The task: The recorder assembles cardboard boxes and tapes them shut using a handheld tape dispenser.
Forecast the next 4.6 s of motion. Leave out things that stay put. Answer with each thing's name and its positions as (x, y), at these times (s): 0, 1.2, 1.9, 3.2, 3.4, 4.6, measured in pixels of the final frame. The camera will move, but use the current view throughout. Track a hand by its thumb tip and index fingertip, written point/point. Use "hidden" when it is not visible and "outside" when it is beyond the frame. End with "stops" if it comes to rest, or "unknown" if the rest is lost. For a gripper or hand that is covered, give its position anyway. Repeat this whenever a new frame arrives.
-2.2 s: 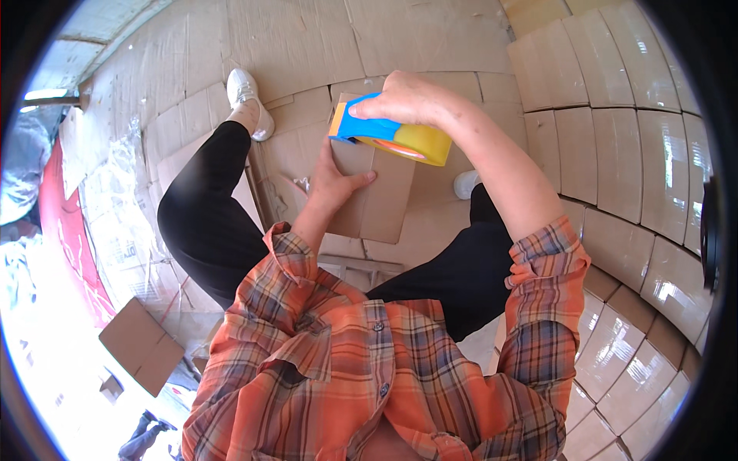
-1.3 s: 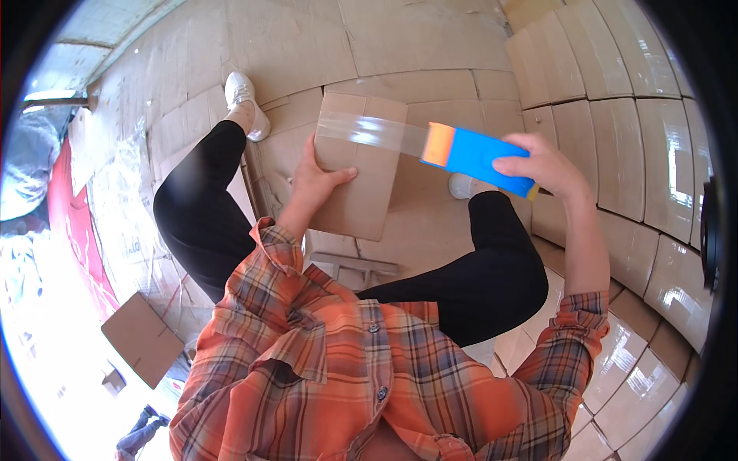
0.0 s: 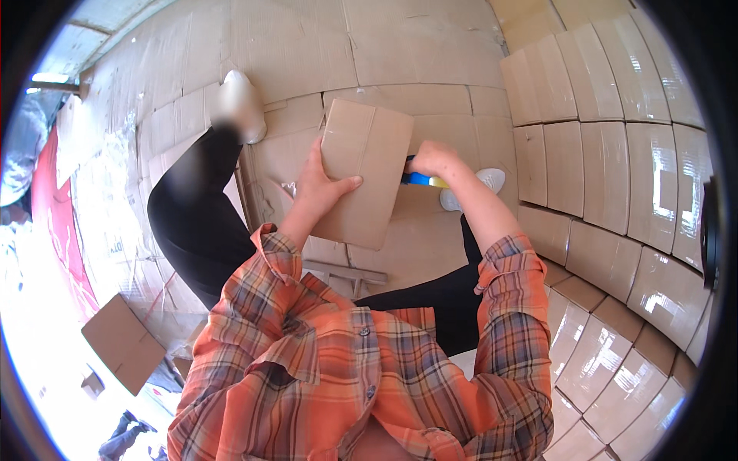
blue and orange tape dispenser: (424, 179) (420, 227) (386, 231) (381, 219) (381, 216) (471, 257)
left hand: (357, 181)/(319, 138) (343, 184)/(375, 196) (295, 178)/(299, 184) (306, 190)/(319, 199) (326, 203)/(316, 192) (344, 217)/(310, 163)
right hand: (406, 170)/(423, 162) (448, 241)/(439, 218) (396, 239)/(409, 223) (372, 216)/(408, 215) (373, 215)/(408, 213) (483, 266)/(484, 252)

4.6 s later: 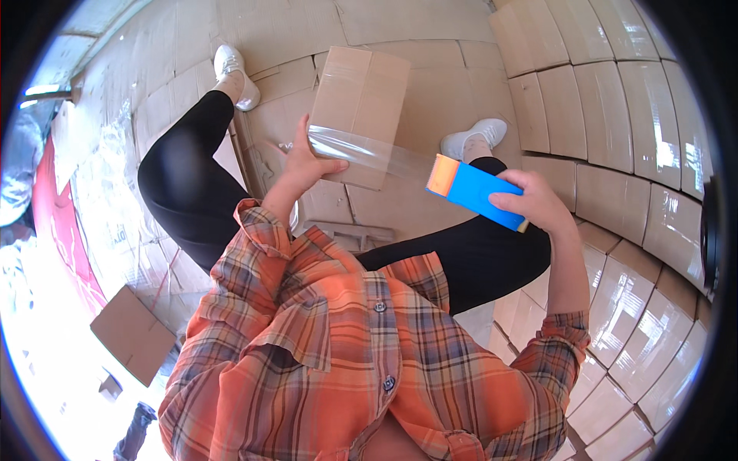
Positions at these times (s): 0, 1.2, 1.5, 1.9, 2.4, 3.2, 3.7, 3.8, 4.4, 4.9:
brown cardboard box: (360, 118) (363, 117) (359, 117) (360, 118) (361, 117) (356, 116) (362, 119) (360, 121) (375, 133) (371, 149)
blue and orange tape dispenser: (479, 192) (428, 174) (430, 166) (433, 145) (471, 127) (468, 80) (409, 35) (410, 49) (467, 150) (479, 101)
left hand: (345, 165)/(307, 118) (347, 167)/(317, 124) (340, 160)/(328, 128) (316, 125)/(291, 116) (375, 106)/(359, 63) (279, 146)/(265, 142) (328, 170)/(340, 180) (323, 167)/(332, 175) (325, 122)/(304, 117) (310, 113)/(305, 99)
right hand: (492, 200)/(492, 189) (395, 156)/(406, 156) (390, 156)/(393, 155) (427, 135)/(445, 142) (473, 116)/(489, 135) (462, 76)/(481, 86) (393, 39)/(416, 34) (396, 52)/(416, 48) (454, 139)/(472, 142) (504, 110)/(499, 107)

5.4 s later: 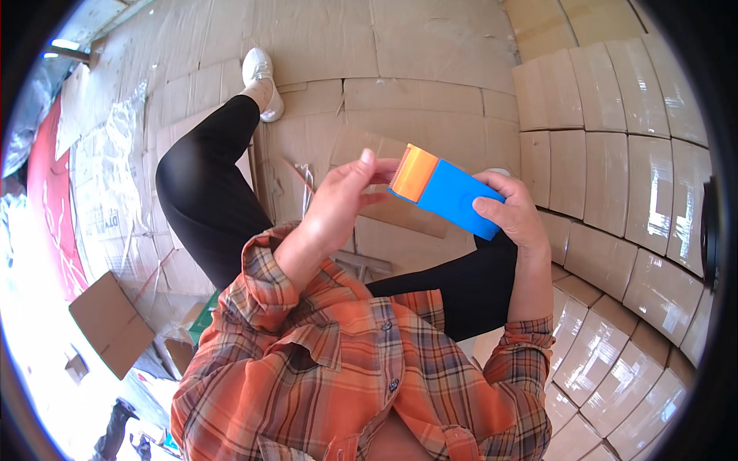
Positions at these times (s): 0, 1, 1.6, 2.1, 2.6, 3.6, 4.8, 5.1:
blue and orange tape dispenser: (450, 195) (419, 196) (406, 191) (396, 186) (392, 186) (394, 183) (490, 223) (486, 220)
left hand: (366, 149)/(400, 167) (303, 150)/(303, 157) (301, 147)/(298, 154) (305, 148)/(302, 155) (337, 157)/(336, 163) (325, 159)/(339, 163) unknown
right hand: (474, 201)/(467, 188) (426, 197)/(438, 192) (405, 187)/(438, 194) (384, 181)/(421, 188) (382, 177)/(418, 185) (386, 173)/(421, 179) (499, 229)/(504, 226) (492, 221)/(499, 221)

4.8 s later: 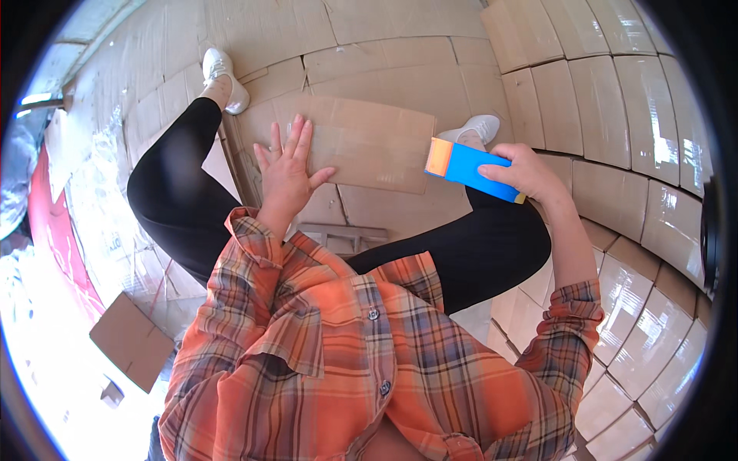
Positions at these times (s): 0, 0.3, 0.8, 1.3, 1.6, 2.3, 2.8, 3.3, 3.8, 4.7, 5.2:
brown cardboard box: (360, 144) (360, 144) (360, 144) (360, 144) (360, 144) (354, 147) (360, 146) (358, 141) (366, 140) (349, 127) (359, 103)
blue and orange tape dispenser: (475, 169) (472, 167) (470, 168) (506, 180) (472, 172) (442, 130) stops
right hand: (485, 173)/(492, 170) (476, 166)/(487, 166) (474, 169)/(479, 163) (511, 185)/(518, 183) (473, 172)/(479, 167) (426, 133)/(442, 135) (430, 123)/(441, 124) (449, 128)/(432, 126) (440, 130)/(428, 125) (399, 121)/(412, 128) (415, 123)/(445, 107)

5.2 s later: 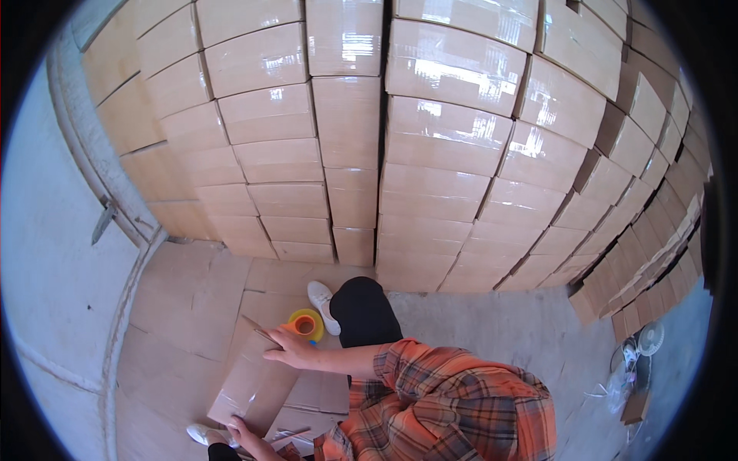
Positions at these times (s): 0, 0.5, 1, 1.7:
brown cardboard box: (256, 378) (218, 360) (208, 298) (178, 308)
left hand: (232, 418)/(228, 412) (240, 424)/(215, 420) (241, 391)/(222, 381) (206, 391)/(184, 386)
right hand: (265, 357)/(265, 333) (254, 339)/(254, 318) (282, 302)/(283, 259) (230, 305)/(232, 266)

